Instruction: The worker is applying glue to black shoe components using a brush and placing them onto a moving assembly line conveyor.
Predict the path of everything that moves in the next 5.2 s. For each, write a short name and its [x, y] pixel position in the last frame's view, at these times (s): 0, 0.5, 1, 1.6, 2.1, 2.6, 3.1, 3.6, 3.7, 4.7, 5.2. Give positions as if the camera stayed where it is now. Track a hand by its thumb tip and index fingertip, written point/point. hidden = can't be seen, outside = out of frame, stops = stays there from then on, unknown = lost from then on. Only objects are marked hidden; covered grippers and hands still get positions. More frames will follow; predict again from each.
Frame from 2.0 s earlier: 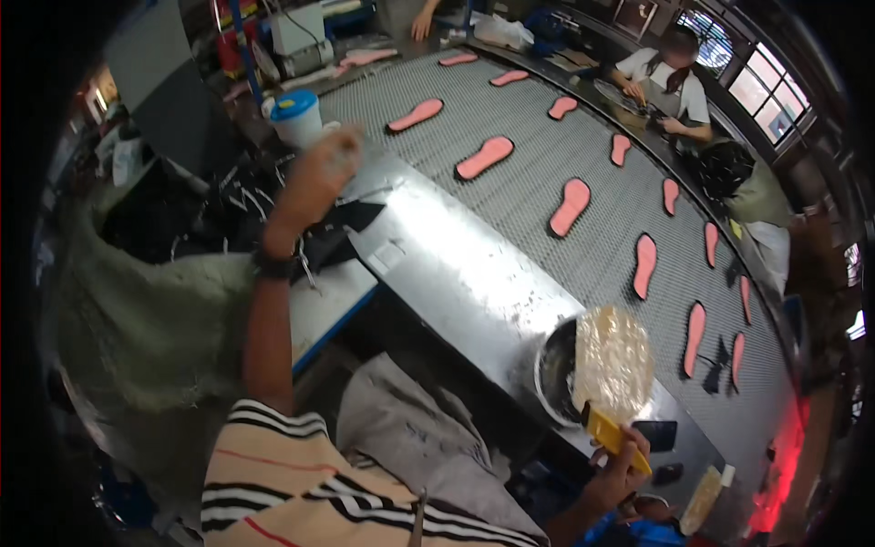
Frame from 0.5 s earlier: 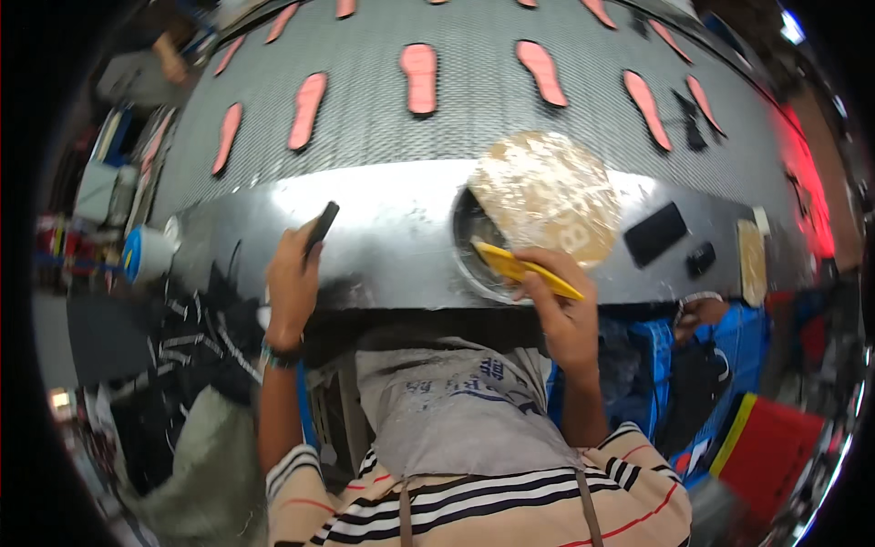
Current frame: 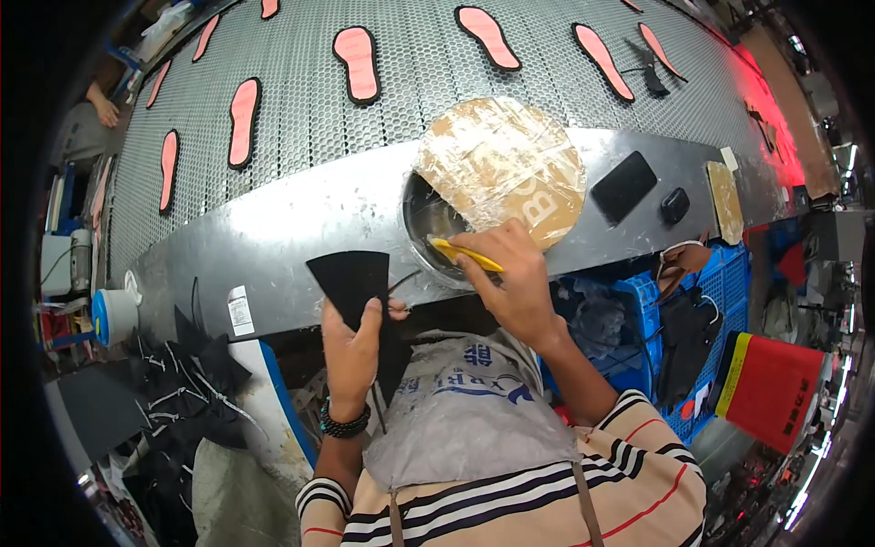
yellow glue brush: [465, 254] [463, 269] [458, 272] [469, 275] [483, 279] [486, 292] [447, 293] [583, 322] [590, 319] [537, 304] [529, 307]
black shoe upper piece: [364, 308] [381, 313] [390, 353] [382, 376] [330, 328] [316, 314] [327, 296] [581, 83] [589, 64] [591, 110] [591, 110]
black shoe upper piece: hidden hidden hidden hidden hidden hidden hidden hidden hidden [221, 384] [208, 337]
left hand: [371, 298]/[373, 285] [389, 303]/[384, 286] [404, 319]/[408, 296] [379, 363]/[392, 331] [342, 322]/[352, 303] [326, 295]/[358, 293] [330, 280]/[359, 272] [588, 91]/[589, 91] [577, 64]/[579, 70] [298, 387]/[292, 369] [227, 341]/[213, 321]
right hand: [465, 259]/[462, 243] [464, 268]/[459, 257] [459, 275]/[448, 258] [470, 277]/[465, 264] [482, 273]/[472, 260] [484, 292]/[479, 279] [440, 292]/[440, 279] [585, 317]/[588, 311] [593, 314]/[595, 307] [557, 293]/[551, 284] [553, 299]/[546, 290]

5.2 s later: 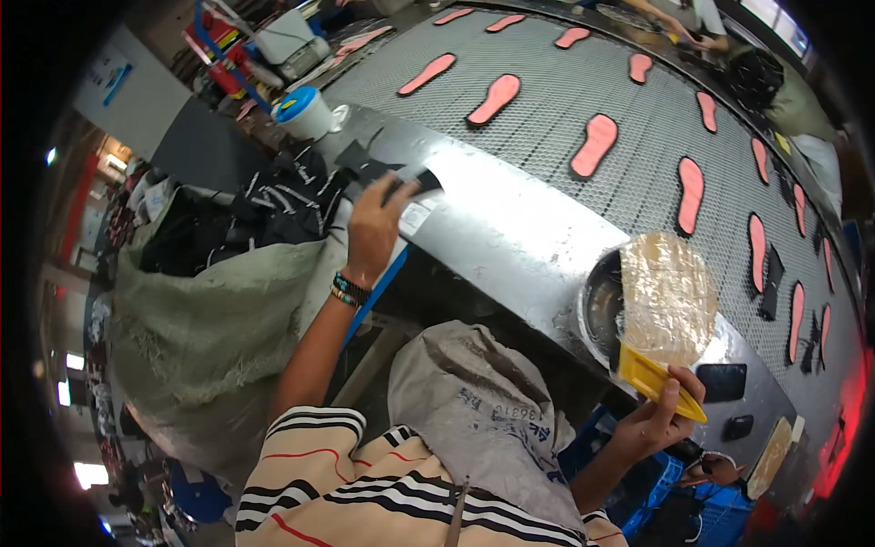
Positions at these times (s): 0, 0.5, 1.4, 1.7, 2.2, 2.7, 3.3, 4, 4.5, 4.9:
yellow glue brush: [659, 382] [644, 386] [613, 334] [614, 336] [600, 339] [606, 371] [596, 328] [590, 358] [586, 342] [624, 408]
black shoe upper piece: [396, 183] [423, 189] [530, 304] [529, 304] [507, 333] [498, 353] [478, 267] [492, 239] [503, 219] [749, 232]
left hand: [398, 205]/[410, 181] [416, 215]/[414, 205] [538, 308]/[544, 302] [539, 296]/[542, 289] [535, 330]/[539, 328] [525, 344]/[531, 339] [495, 290]/[498, 281] [517, 244]/[521, 245] [519, 224]/[527, 223] [732, 228]/[735, 230]
right hand: [681, 385]/[679, 377] [656, 381]/[656, 368] [611, 329]/[617, 321] [616, 327]/[620, 321] [591, 346]/[595, 324] [598, 374]/[600, 357] [595, 330]/[600, 317] [578, 354]/[586, 341] [581, 339]/[592, 333] [622, 402]/[630, 399]

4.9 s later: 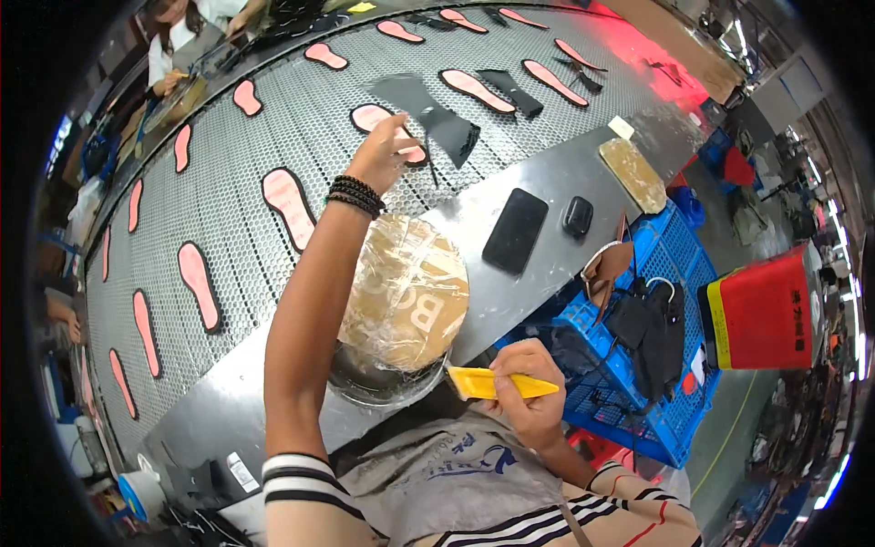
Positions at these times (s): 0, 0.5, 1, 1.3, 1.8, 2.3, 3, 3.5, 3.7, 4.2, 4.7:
yellow glue brush: [500, 384] [472, 383] [460, 404] [468, 382] [411, 370] [382, 381] [361, 381] [390, 385] [379, 382] [373, 389] [398, 395]
black shoe upper piece: [428, 115] [465, 126] stops
black shoe upper piece: [198, 481] [198, 481] [212, 469] [214, 451] [231, 457] [312, 454] [320, 461] [324, 470] [364, 491] [293, 457] [268, 442]
left hand: [405, 142]/[410, 136] [232, 484]/[215, 485] [264, 429]/[250, 421] [228, 433]/[209, 415] [267, 437]/[255, 428] [344, 426]/[350, 415] [348, 437]/[344, 419] [341, 455]/[333, 420] [387, 497]/[392, 467] [319, 445]/[299, 424] [281, 416]/[258, 402]
right hand: [493, 382]/[493, 375] [469, 378]/[465, 374] [461, 392]/[461, 384] [470, 373]/[466, 366] [410, 373]/[401, 367] [380, 377]/[374, 368] [363, 385]/[344, 372] [391, 396]/[376, 387] [380, 385]/[371, 377] [369, 389]/[363, 380] [395, 397]/[384, 389]

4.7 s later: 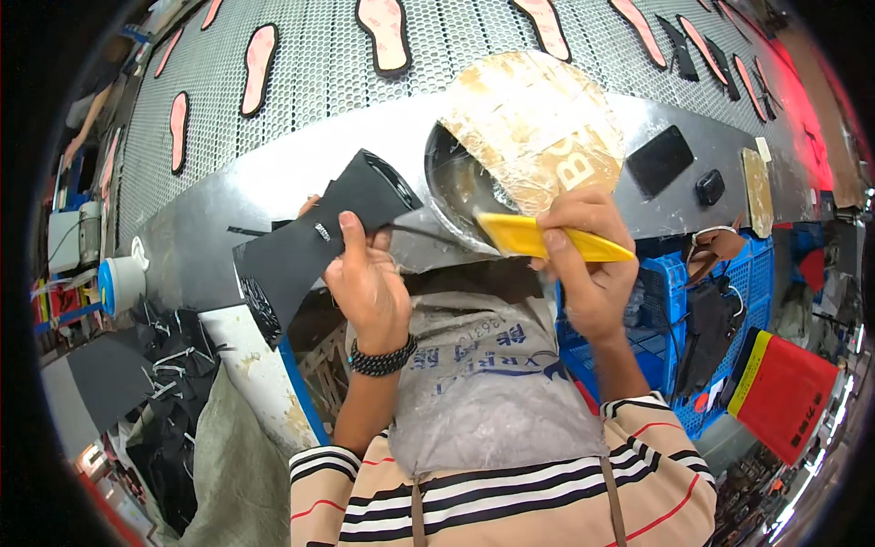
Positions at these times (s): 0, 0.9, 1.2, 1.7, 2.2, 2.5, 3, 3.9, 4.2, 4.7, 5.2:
yellow glue brush: [552, 239] [610, 278] [613, 278] [587, 264] [587, 269] [577, 284] [499, 292] [497, 263] [480, 212] [470, 215] [480, 218]
black shoe upper piece: [323, 238] outside [645, 33] stops
black shoe upper piece: hidden hidden hidden hidden [245, 182] [252, 178] [244, 242] [421, 311] [382, 300] [380, 278] [386, 277]
bunch of black shoe uppers: hidden hidden hidden [167, 340] [189, 297] [192, 278] stops
left hand: [357, 211]/[328, 188] outside [343, 79]/[334, 56] [196, 299]/[195, 299] [273, 229]/[258, 222] [261, 180]/[233, 187] [204, 236]/[207, 195] [426, 354]/[454, 294] [409, 288]/[417, 282] [394, 249]/[412, 250] [401, 251]/[407, 253]
right hand: [544, 240]/[542, 224] [608, 266]/[606, 260] [618, 263]/[616, 261] [599, 248]/[598, 240] [590, 253]/[589, 248] [582, 270]/[578, 260] [462, 268]/[438, 225] [455, 273]/[478, 258] [469, 220]/[466, 202] [464, 212]/[462, 196] [474, 217]/[471, 202]

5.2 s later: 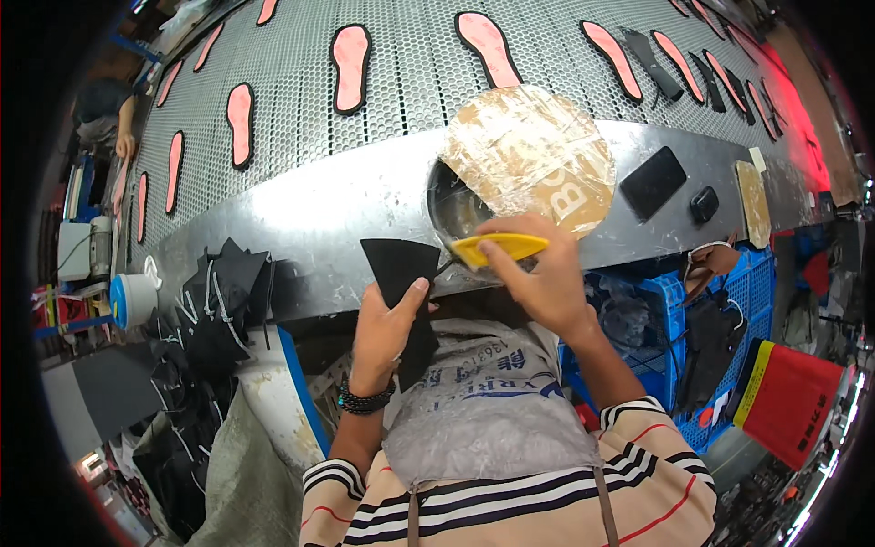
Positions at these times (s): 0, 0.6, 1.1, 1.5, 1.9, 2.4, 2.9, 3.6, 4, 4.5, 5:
yellow glue brush: [498, 249] [490, 241] [507, 239] [498, 240] [469, 293] [456, 238] [482, 260] [517, 291] [584, 355] [471, 459] [469, 376]
black shoe upper piece: [407, 304] [407, 323] [405, 362] [351, 313] [340, 288] [341, 257] [320, 258] [336, 153] [610, 52] stops
black shoe upper piece: hidden hidden hidden hidden hidden hidden hidden hidden hidden [231, 271] [240, 289]
left hand: [422, 279]/[427, 281] [432, 295]/[435, 281] [398, 362]/[411, 317] [367, 328]/[357, 318] [364, 291]/[351, 287] [366, 256]/[354, 254] [341, 256]/[339, 249] [360, 163]/[346, 162] [492, 25]/[473, 5] [229, 300]/[207, 281] [242, 311]/[228, 300]
right hand: [491, 248]/[488, 234] [476, 255]/[466, 235] [493, 245]/[492, 227] [483, 240]/[482, 233] [458, 301]/[453, 288] [447, 243]/[441, 224] [462, 282]/[455, 266] [507, 282]/[512, 279] [576, 330]/[571, 327] [456, 458]/[394, 461] [460, 375]/[429, 356]

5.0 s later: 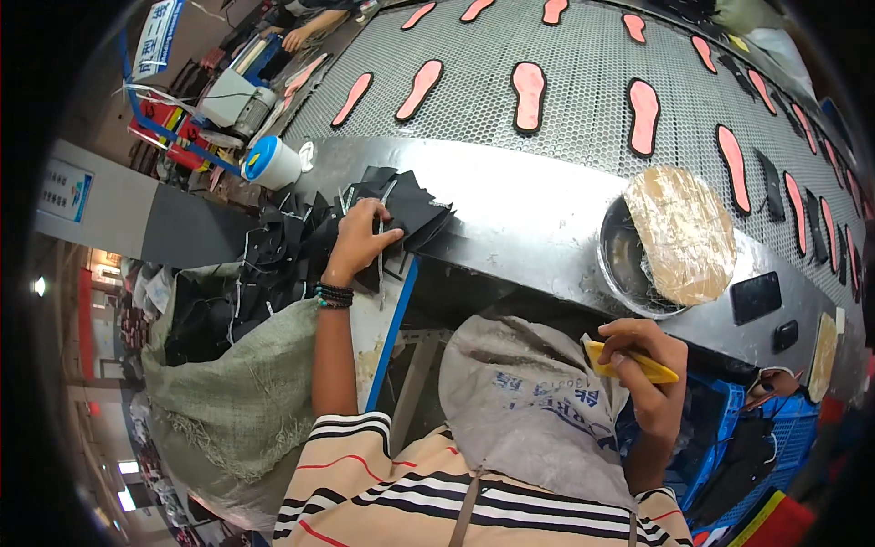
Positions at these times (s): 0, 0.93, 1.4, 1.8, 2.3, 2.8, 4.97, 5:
yellow glue brush: [630, 362] [646, 294] [631, 273] [628, 274] [631, 269] [637, 311] [621, 270] [608, 268]
black shoe upper piece: [407, 212] [398, 211] [531, 267] [533, 275] [525, 288] [504, 326] [461, 217] [464, 218]
left hand: [395, 231]/[387, 214] [389, 253]/[375, 205] [543, 275]/[540, 276] [546, 262]/[542, 246] [533, 253]/[526, 233] [539, 316]/[549, 289] [475, 210]/[474, 204] [473, 203]/[473, 199]
right hand: [622, 360]/[608, 333] [638, 295]/[633, 281] [625, 272]/[627, 262] [626, 268]/[627, 259] [626, 269]/[627, 259] [622, 316]/[624, 299] [600, 267]/[597, 260] [596, 262]/[593, 255]

